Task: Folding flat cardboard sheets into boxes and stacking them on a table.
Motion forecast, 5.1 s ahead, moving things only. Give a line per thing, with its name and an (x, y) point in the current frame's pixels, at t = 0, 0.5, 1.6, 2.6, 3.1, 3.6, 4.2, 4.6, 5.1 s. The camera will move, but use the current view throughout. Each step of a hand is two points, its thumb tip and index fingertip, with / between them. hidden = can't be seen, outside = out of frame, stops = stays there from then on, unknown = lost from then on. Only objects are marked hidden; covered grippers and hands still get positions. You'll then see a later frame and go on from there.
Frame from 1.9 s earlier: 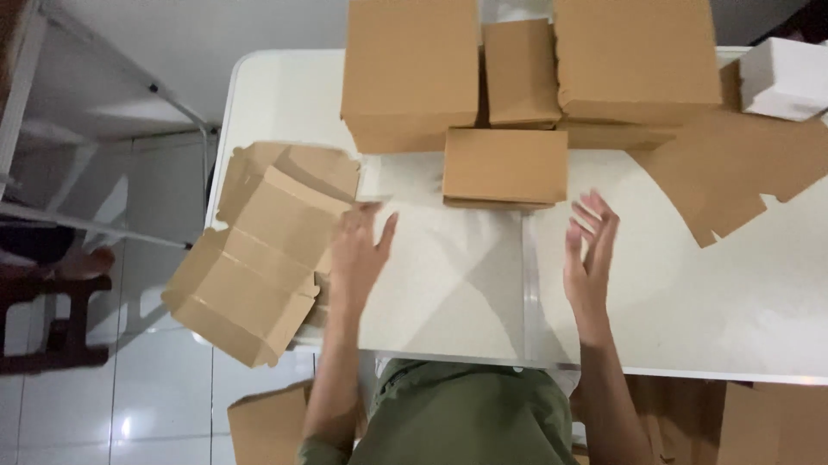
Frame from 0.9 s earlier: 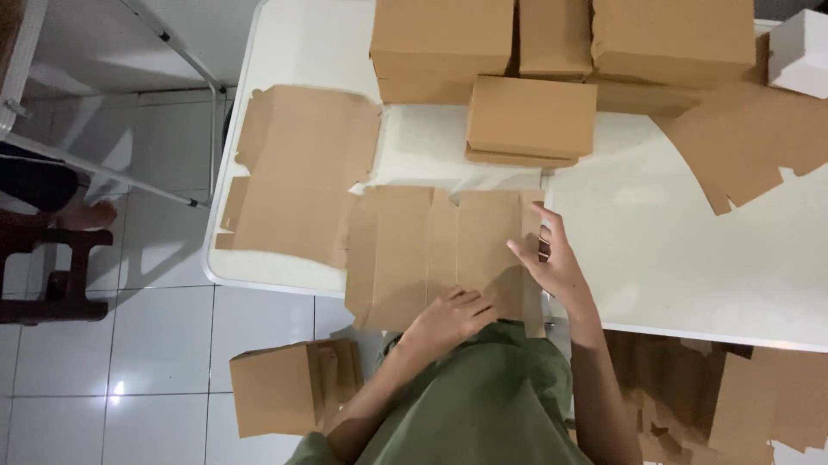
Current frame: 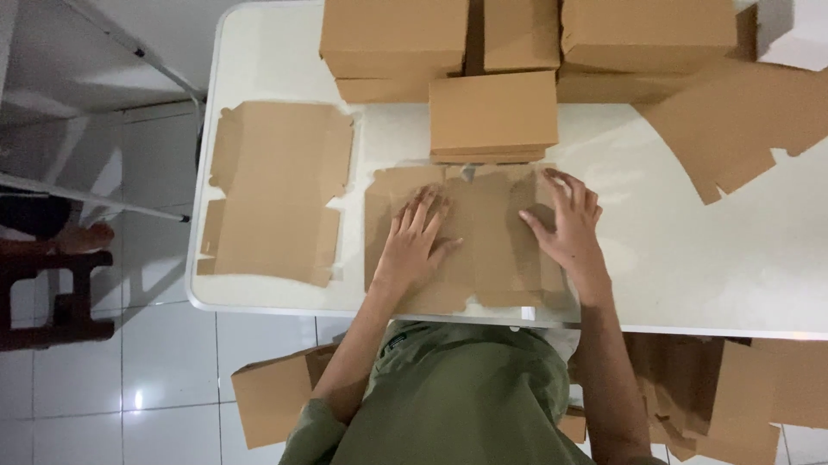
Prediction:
flat brown die-cut cardboard box blank: (468, 239) (460, 247) (455, 252) (456, 259) (459, 263) (453, 260) stops
left hand: (460, 240)/(446, 201) (461, 259)/(448, 223) (460, 254)/(450, 222) (458, 258)/(435, 220) (454, 258)/(440, 232) (453, 249)/(440, 217) (438, 240)/(434, 227) (429, 231)/(421, 215) (425, 226)/(414, 219)
right hand: (520, 214)/(540, 172) (473, 217)/(470, 179) (461, 214)/(460, 214) (455, 212)/(468, 236) (399, 205)/(396, 176) (409, 198)/(408, 213) (418, 193)/(406, 167) (422, 207)/(404, 207) (393, 190)/(399, 186)

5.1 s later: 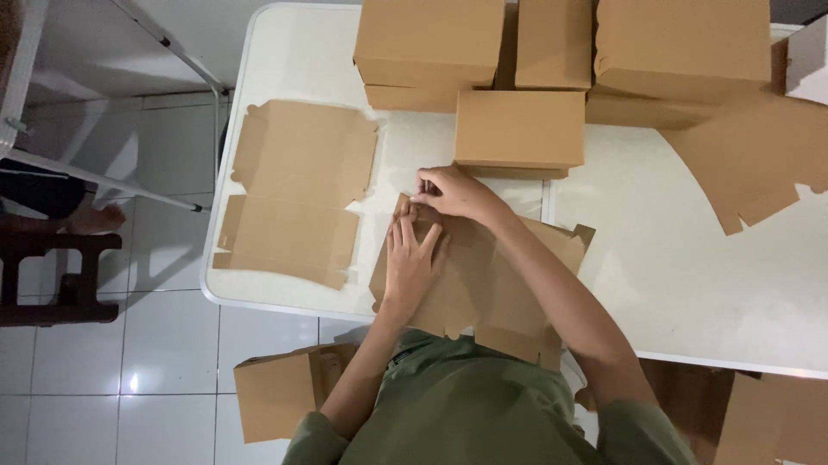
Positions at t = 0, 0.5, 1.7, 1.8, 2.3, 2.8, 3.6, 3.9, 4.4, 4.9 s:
left hand: (447, 239)/(435, 231) (447, 239)/(433, 229) (480, 272)/(482, 248) (485, 270)/(484, 251) (475, 261)/(468, 243) (483, 260)/(493, 232) (483, 255)/(484, 236) stops
right hand: (418, 201)/(424, 197) (438, 208)/(442, 202) (482, 217)/(484, 215) (484, 221)/(480, 218) (499, 219)/(500, 219) (524, 227)/(509, 225) (447, 213)/(457, 208) (486, 214)/(495, 213) (534, 217)/(532, 205) (537, 235)/(555, 227)

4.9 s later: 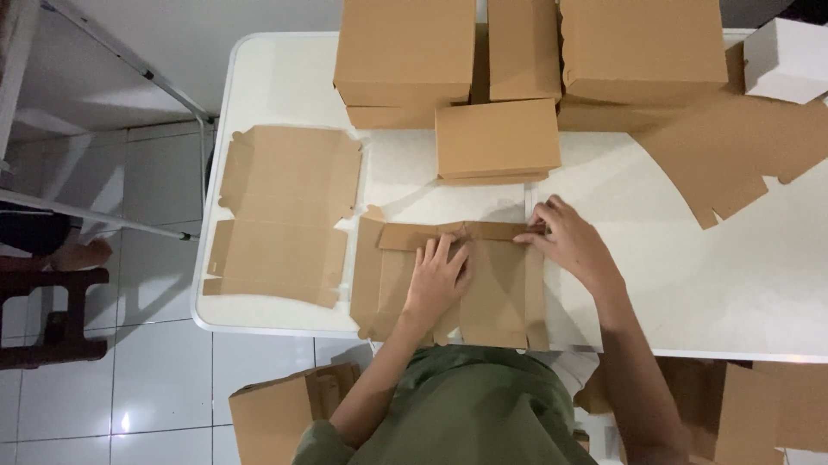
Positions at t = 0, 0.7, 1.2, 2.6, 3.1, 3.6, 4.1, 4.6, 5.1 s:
flat brown die-cut cardboard box blank: (449, 282) (446, 284) (453, 263) (511, 161) (509, 162) (478, 206) (475, 208) (476, 191) (496, 162)
left hand: (465, 265)/(465, 249) (463, 267)/(464, 248) (498, 222)/(503, 212) (483, 147)/(480, 81) (475, 138)/(474, 83) (451, 162)/(494, 156) (471, 135)/(489, 127) (499, 158)/(503, 149) (443, 132)/(443, 121)
right hand: (518, 238)/(535, 229) (517, 231)/(524, 225) (532, 210)/(531, 195) (623, 118)/(628, 122) (638, 126)/(637, 129) (561, 183)/(537, 182) (505, 196)/(516, 176) (525, 172)/(530, 164) (594, 157)/(603, 159)

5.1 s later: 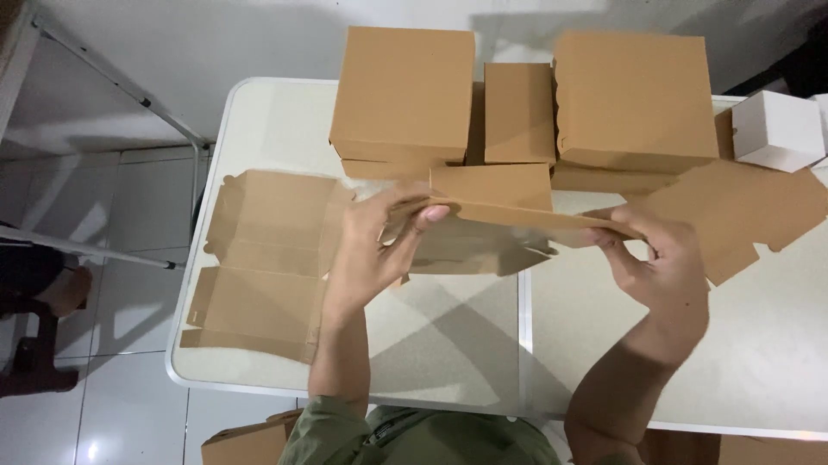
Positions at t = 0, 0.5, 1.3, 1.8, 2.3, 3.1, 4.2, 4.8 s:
flat brown die-cut cardboard box blank: (494, 235) (483, 266) (471, 281) (468, 263) (475, 261) (481, 245) (496, 276) (502, 287)
left hand: (441, 213)/(442, 199) (507, 249)/(519, 245) (504, 245)/(503, 240) (458, 206)/(454, 208) (489, 232)/(479, 224) (436, 201)/(448, 213) (472, 235)/(478, 232) (489, 229)/(494, 227)
right hand: (592, 230)/(602, 234) (505, 262)/(514, 254) (519, 239)/(515, 244) (533, 244)/(545, 257) (518, 250)/(535, 252) (582, 235)/(575, 250) (546, 230)/(538, 237) (513, 212)/(516, 232)

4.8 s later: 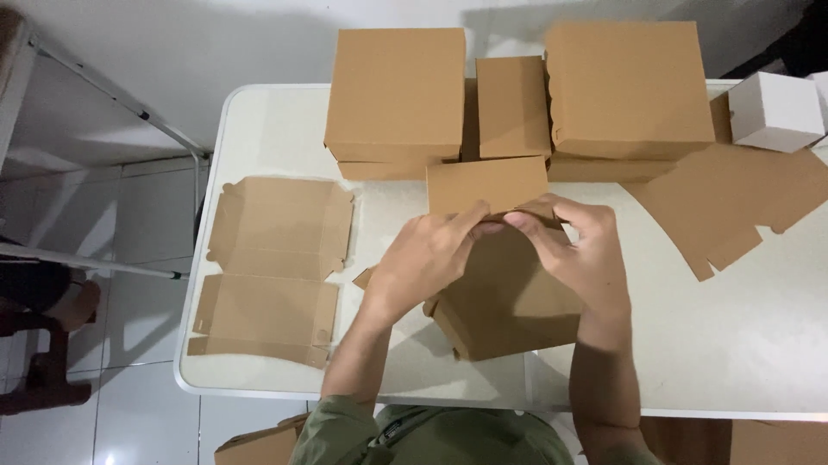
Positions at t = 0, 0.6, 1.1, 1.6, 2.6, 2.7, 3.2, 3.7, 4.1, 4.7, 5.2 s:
flat brown die-cut cardboard box blank: (498, 284) (503, 282) (511, 272) (504, 281) (502, 297) (504, 296) (493, 302) (497, 285) (466, 244) (488, 244) (495, 249)
left hand: (483, 227)/(488, 225) (497, 245)/(484, 230) (472, 212)/(482, 200) (475, 219)/(481, 213) (481, 246)/(492, 229) (501, 266)/(497, 230) (480, 235)/(487, 227) (478, 226)/(475, 224) (433, 208)/(431, 202) (481, 239)/(476, 184) (456, 228)/(472, 242)
right hand: (505, 209)/(509, 229) (532, 196)/(543, 239) (551, 218)/(543, 208) (504, 236)/(512, 228) (496, 231)/(497, 225) (500, 222)/(501, 220) (504, 222)/(493, 216) (508, 228)/(499, 229) (519, 236)/(524, 230) (518, 224)/(516, 230) (499, 242)/(506, 237)

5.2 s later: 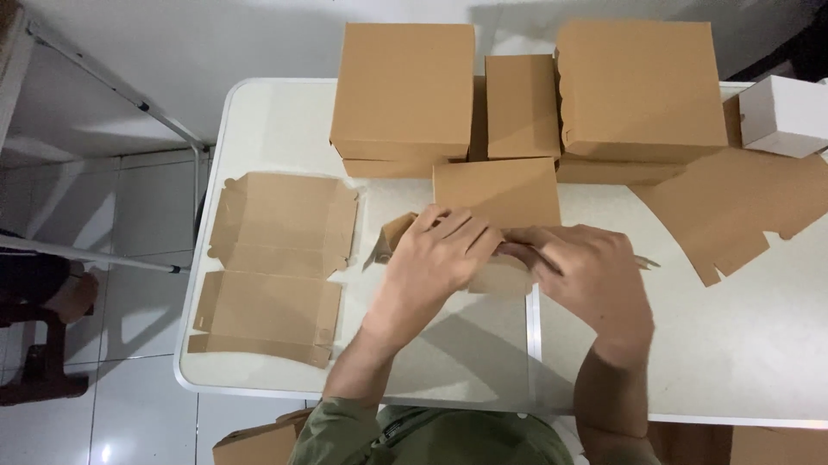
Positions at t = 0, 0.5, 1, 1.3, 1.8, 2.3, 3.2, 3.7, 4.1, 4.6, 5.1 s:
flat brown die-cut cardboard box blank: (505, 252) (501, 244) (503, 247) (495, 248) (489, 246) (507, 257) (501, 265) (501, 275) (498, 278) (500, 266) (499, 254)
left hand: (465, 229)/(482, 244) (457, 216)/(472, 239) (491, 242)/(502, 244) (466, 226)/(475, 238) (459, 236)/(483, 247) (502, 248)/(506, 234) (519, 230)/(520, 227) (519, 233)/(523, 224) (533, 233)/(533, 210) (496, 220)/(505, 199) (472, 224)/(499, 188)
right hand: (509, 244)/(516, 240) (530, 266)/(525, 233) (523, 238)/(531, 254) (545, 239)/(537, 237) (539, 237)/(546, 240) (602, 229)/(602, 226) (552, 222)/(538, 228) (551, 214)/(550, 212) (570, 201)/(555, 200) (570, 221)/(565, 210) (570, 215)/(571, 202)

